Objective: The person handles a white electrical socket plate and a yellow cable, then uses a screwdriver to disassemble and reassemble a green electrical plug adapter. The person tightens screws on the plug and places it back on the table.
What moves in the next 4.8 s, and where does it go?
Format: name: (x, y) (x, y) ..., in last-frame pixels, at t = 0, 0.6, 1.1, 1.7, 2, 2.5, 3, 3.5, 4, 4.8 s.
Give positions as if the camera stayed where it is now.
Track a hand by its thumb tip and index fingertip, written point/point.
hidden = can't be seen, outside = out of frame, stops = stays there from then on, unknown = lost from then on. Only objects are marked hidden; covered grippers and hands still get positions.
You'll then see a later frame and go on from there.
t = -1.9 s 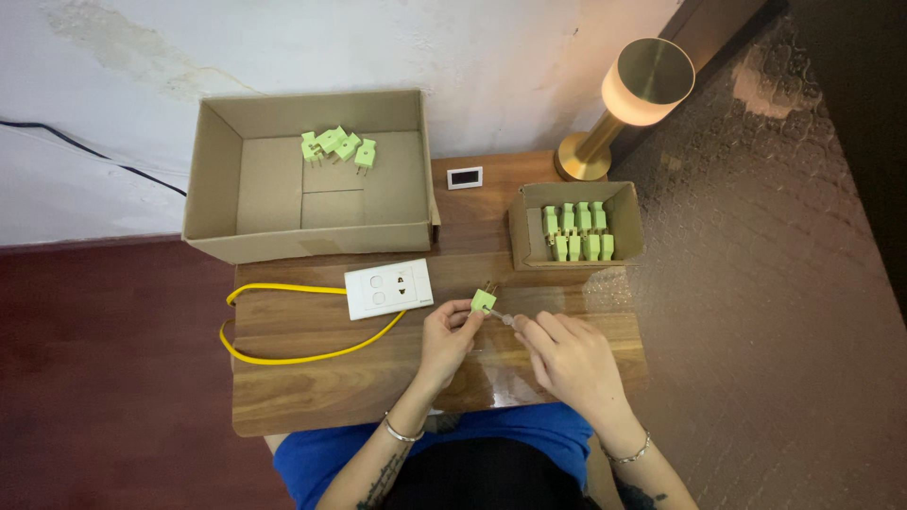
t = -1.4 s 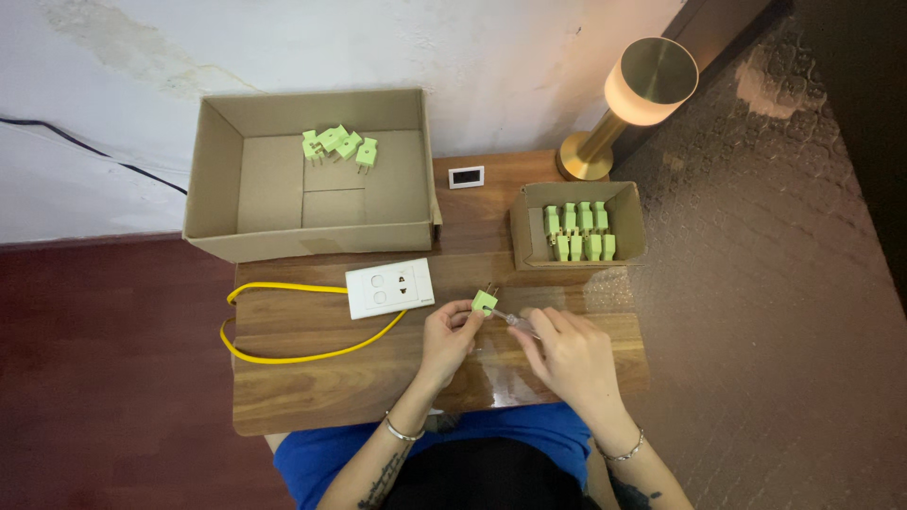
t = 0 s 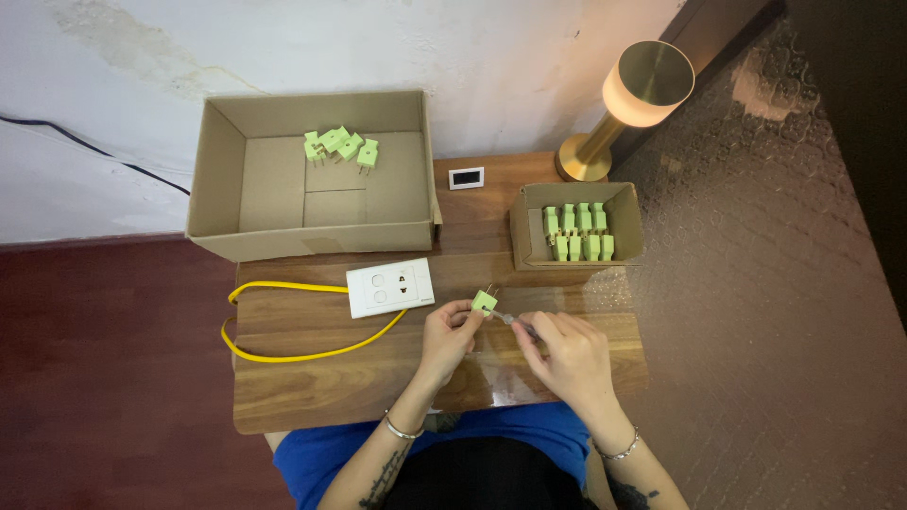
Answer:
right hand: (521, 330)/(524, 328) (516, 334)/(516, 332) (511, 330)/(515, 319) (511, 325)/(517, 323) (512, 333)/(509, 319) (508, 330)/(525, 333) (516, 327)/(513, 321) (519, 325)/(517, 318) (513, 333)/(508, 321) (507, 327)/(509, 324)

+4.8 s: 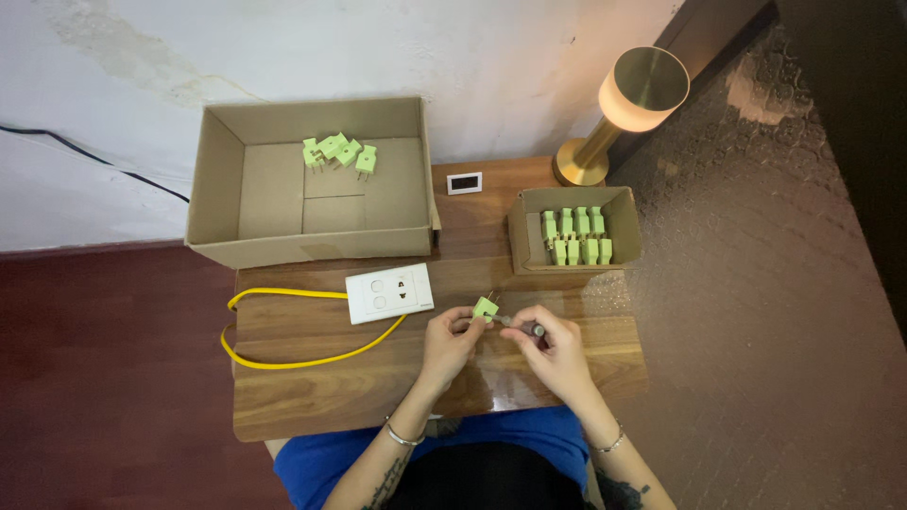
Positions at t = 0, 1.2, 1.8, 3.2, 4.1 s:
right hand: (507, 332)/(509, 329) (513, 335)/(505, 322) (505, 331)/(510, 324) (519, 340)/(529, 331) (524, 338)/(526, 334)

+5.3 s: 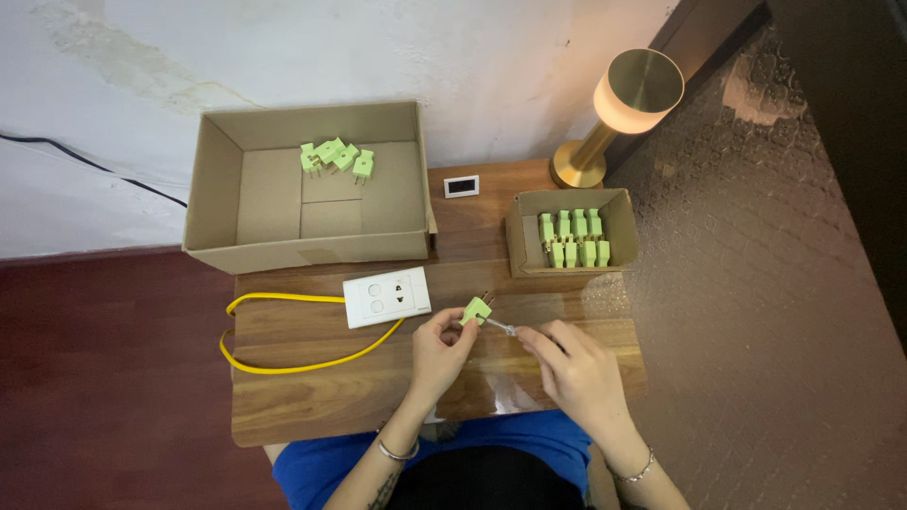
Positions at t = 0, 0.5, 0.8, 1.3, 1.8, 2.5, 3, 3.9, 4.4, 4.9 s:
green plug adapter: (476, 310) (474, 310) (473, 310) (474, 311) (477, 311) (479, 314) (476, 312) (473, 318) (505, 328) (562, 247)
clear-handled screwdriver: (516, 333) (512, 336) (513, 334) (514, 333) (517, 333) (518, 339) (520, 335) (513, 306) (505, 307) (505, 307)
left hand: (475, 322)/(474, 316) (471, 323)/(472, 315) (471, 324)/(471, 316) (474, 324)/(470, 314) (475, 322)/(476, 313) (478, 328)/(477, 319) (476, 325)/(472, 314) (474, 331)/(467, 322) (493, 345)/(503, 334) (479, 331)/(480, 307)
right hand: (535, 340)/(522, 331) (520, 343)/(517, 333) (520, 340)/(520, 332) (518, 340)/(522, 333) (527, 344)/(527, 333) (528, 351)/(527, 340) (528, 346)/(529, 335) (518, 322)/(526, 313) (511, 332)/(510, 315) (562, 258)/(573, 240)

